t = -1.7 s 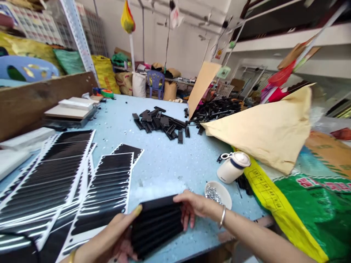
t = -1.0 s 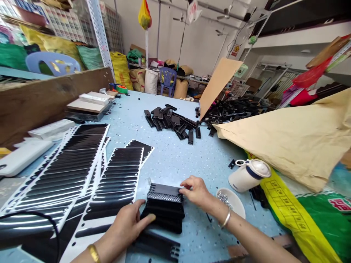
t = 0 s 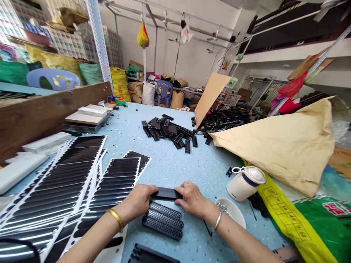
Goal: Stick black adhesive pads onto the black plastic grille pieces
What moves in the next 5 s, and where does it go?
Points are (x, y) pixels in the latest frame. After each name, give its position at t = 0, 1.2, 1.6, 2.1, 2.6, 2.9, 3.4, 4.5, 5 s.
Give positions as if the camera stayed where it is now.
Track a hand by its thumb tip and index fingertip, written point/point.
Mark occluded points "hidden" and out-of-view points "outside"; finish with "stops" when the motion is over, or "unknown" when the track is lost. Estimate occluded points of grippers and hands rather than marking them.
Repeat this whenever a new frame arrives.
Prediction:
stack of black plastic grille pieces: (163, 218) (163, 218) (167, 218) (170, 220) stops
black plastic grille piece: (155, 256) (160, 239) (165, 243) (167, 255) stops
black plastic grille piece: hidden (161, 228) (165, 228) (169, 238) stops
white sheet of black adhesive pads: (107, 205) (107, 205) (107, 205) (107, 205) outside outside outside (101, 241) (103, 238)
black adhesive pad strip: hidden hidden hidden hidden outside outside outside (177, 249) outside
left hand: (149, 197)/(160, 196) (145, 207)/(148, 193) (155, 204)/(158, 197) outside/(123, 235) outside outside outside (74, 249)/(71, 230) outside
right hand: (176, 200)/(175, 192) (181, 240)/(185, 254) (187, 207)/(182, 201) (190, 223)/(184, 218) outside outside outside (167, 253)/(162, 241) outside

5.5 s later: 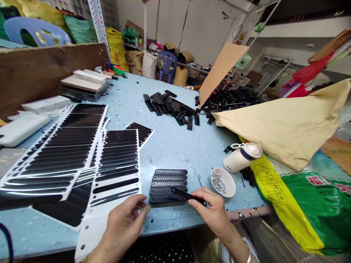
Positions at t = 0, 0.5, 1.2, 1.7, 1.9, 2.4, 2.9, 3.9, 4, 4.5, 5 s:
black plastic grille piece: (166, 199) (165, 204) (163, 206) (163, 207) (163, 207) (163, 207) (163, 207) (163, 209) stops
black adhesive pad strip: (188, 196) (178, 203) (164, 203) (163, 205) (163, 205) (163, 205) (163, 204) (163, 206) stops
left hand: (147, 205)/(147, 199) (144, 209)/(149, 197) (146, 209)/(150, 204) (146, 209)/(150, 205) (147, 208)/(151, 203) (147, 208)/(151, 202) (148, 208)/(152, 204) (150, 211)/(153, 205) stops
right hand: (191, 200)/(190, 199) (183, 207)/(181, 204) (172, 208)/(170, 204) (171, 209)/(167, 205) (171, 209)/(168, 206) (171, 209)/(168, 208) (172, 208)/(168, 207) (172, 208)/(169, 209) (172, 209)/(168, 208) (171, 209)/(168, 206) (174, 212)/(169, 206)

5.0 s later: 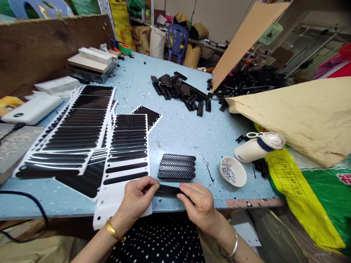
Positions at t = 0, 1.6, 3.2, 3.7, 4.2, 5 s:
white sheet of black adhesive pads: (126, 164) (126, 164) hidden (121, 173) (105, 211) (113, 207)
black adhesive pad strip: hidden hidden hidden hidden (98, 224) (110, 209)
left hand: (159, 184)/(160, 188) (160, 191)/(170, 186) unknown
right hand: (180, 194)/(176, 188) (191, 190)/(189, 187) unknown

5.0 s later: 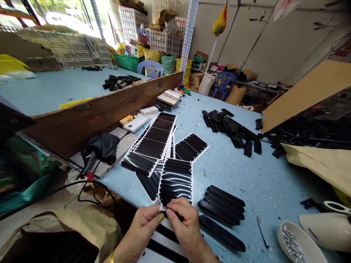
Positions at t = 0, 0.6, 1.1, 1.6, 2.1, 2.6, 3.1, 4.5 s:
black plastic grille piece: (219, 213) (219, 213) (219, 213) (219, 213) (216, 203) (222, 209) stops
white sheet of black adhesive pads: (173, 212) (170, 193) (173, 179) stops
black adhesive pad strip: (174, 213) (256, 208) (218, 257) (236, 249) (238, 212) (233, 211) (226, 209) (224, 208)
left hand: (169, 212)/(169, 223) (164, 185)/(163, 175) (223, 252)/(213, 260) (210, 224)/(203, 220) (208, 197)/(206, 194) (209, 203)/(212, 198) (210, 203)/(213, 202) (212, 202)/(216, 202)
right hand: (170, 210)/(164, 210) (254, 194)/(253, 187) outside/(215, 254) outside/(249, 262) (242, 218)/(239, 216) (243, 220)/(240, 214) (237, 218)/(233, 213) (237, 218)/(232, 213)

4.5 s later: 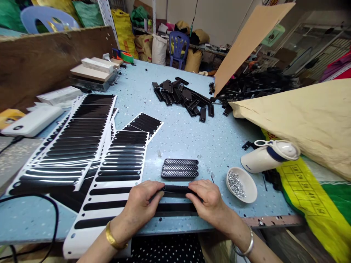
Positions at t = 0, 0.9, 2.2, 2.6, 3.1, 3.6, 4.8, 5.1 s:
right hand: (189, 193)/(185, 190) (189, 193)/(185, 190) (189, 191)/(186, 186) (197, 188)/(190, 185) (201, 193)/(199, 186) (186, 193)/(188, 187) (196, 182)/(192, 185) (193, 185)/(193, 191)

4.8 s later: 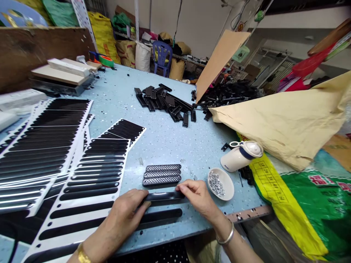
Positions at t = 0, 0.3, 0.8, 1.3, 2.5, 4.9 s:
black plastic grille piece: (165, 198) (163, 199) (156, 198) (154, 198) (161, 201) (149, 220)
white sheet of black adhesive pads: (90, 197) (90, 197) (90, 197) (90, 197) (90, 197) outside
black adhesive pad strip: (165, 196) (163, 197) (157, 196) (154, 196) (161, 199) (151, 216)
left hand: (148, 200)/(152, 196) (148, 199)/(151, 197) (148, 202)/(151, 201) (148, 202)/(151, 199) (143, 194)/(146, 199) outside
right hand: (179, 188)/(175, 192) (176, 191)/(176, 198) (161, 196)/(161, 197) (160, 191)/(164, 202) (181, 189)/(178, 194) outside

